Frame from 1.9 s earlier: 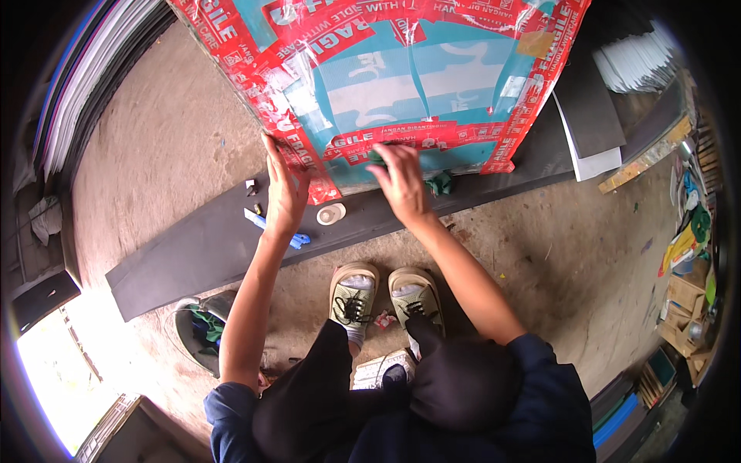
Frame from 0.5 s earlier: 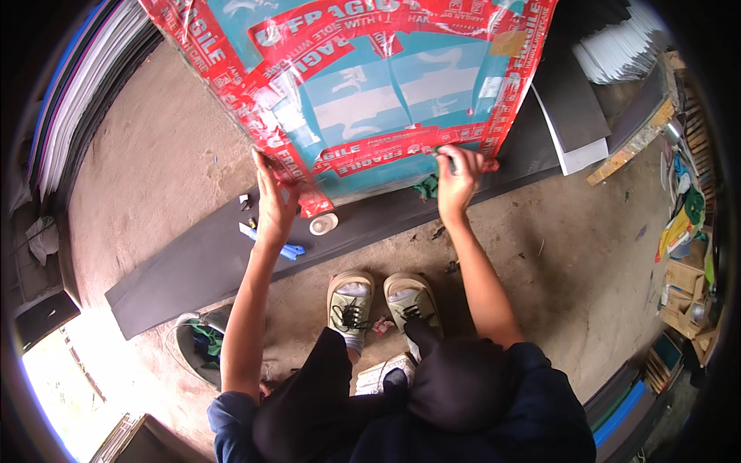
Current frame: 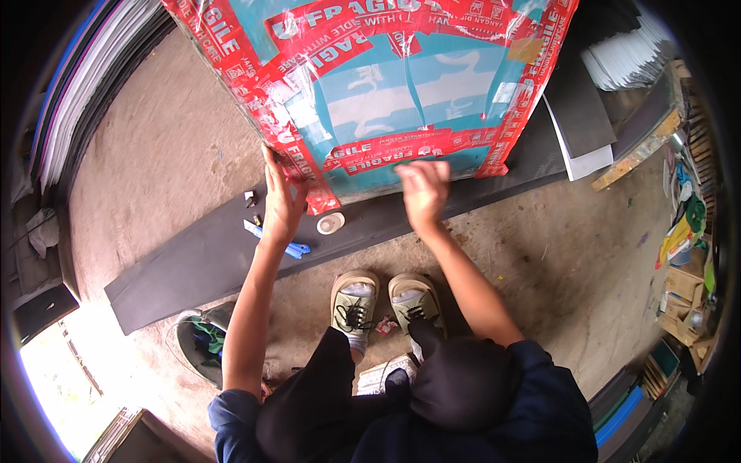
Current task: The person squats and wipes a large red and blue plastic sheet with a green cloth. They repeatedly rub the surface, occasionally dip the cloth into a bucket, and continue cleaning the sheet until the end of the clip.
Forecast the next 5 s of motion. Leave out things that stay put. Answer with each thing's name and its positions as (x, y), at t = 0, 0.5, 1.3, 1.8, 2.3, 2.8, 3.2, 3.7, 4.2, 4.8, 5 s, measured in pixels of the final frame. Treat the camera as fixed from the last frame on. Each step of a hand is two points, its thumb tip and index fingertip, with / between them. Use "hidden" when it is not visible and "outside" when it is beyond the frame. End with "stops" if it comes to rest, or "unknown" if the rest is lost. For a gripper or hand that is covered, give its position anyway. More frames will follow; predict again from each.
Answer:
small green cloth: (408, 169) (442, 164) (457, 160) (460, 155) (485, 143) (307, 123) (332, 133) (425, 147) (503, 150) (406, 169) (448, 161)
left hand: (305, 182)/(266, 147) (304, 183)/(261, 150) (309, 183)/(266, 149) (311, 183)/(269, 147) (310, 181)/(272, 146) (313, 184)/(273, 146) (314, 181)/(275, 144) (312, 183)/(275, 148) (310, 195)/(290, 163) stops
right hand: (405, 174)/(402, 170) (433, 159)/(435, 161) (447, 150)/(452, 154) (449, 147)/(454, 151) (479, 137)/(483, 140) (322, 131)/(311, 128) (346, 146)/(334, 140) (427, 153)/(422, 148) (503, 150)/(505, 146) (405, 172)/(406, 166) (448, 160)/(448, 155)

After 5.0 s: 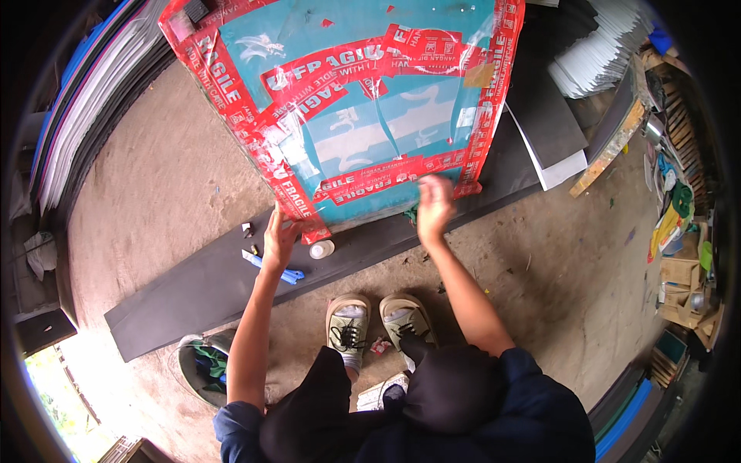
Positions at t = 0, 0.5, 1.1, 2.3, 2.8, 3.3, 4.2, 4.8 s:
blue screen-printing frame with red fragile tape: (366, 108) (361, 108) (362, 106) (367, 105) (381, 101) (386, 77) (90, 191) (97, 187)
small green cloth: (426, 185) (445, 183) (450, 154) (388, 219) (396, 236) stops
left hand: (298, 222)/(285, 194) (298, 221)/(285, 194) (297, 222)/(285, 195) (299, 224)/(281, 196) (300, 204)/(282, 176) (299, 181)/(284, 153) (86, 323)/(95, 264) (90, 278)/(114, 234)
right hand: (426, 184)/(425, 179) (440, 177)/(443, 177) (443, 159)/(443, 155) (397, 228)/(387, 223) (490, 128)/(487, 123) (539, 133)/(536, 121) outside (137, 106)/(155, 63)

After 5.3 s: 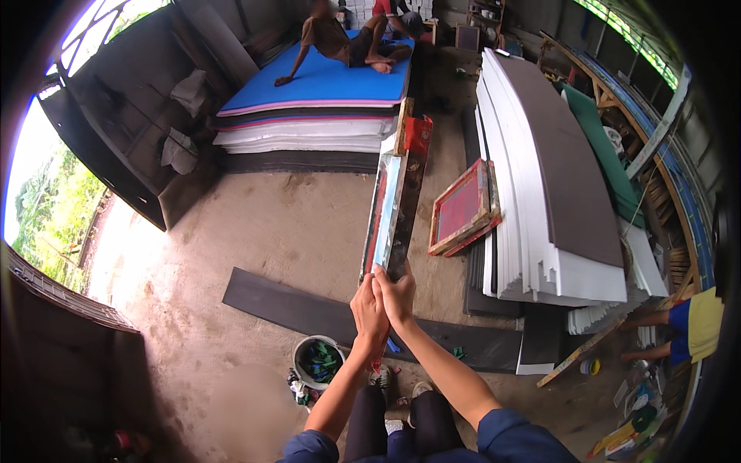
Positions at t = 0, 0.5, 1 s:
blue screen-printing frame with red fragile tape: (395, 208) (396, 157) (408, 122)
left hand: (376, 279)/(380, 280) (301, 201)/(277, 203) (287, 101)/(297, 112)
right hand: (375, 266)/(388, 251) (479, 216)/(478, 202) (529, 148)/(532, 140)

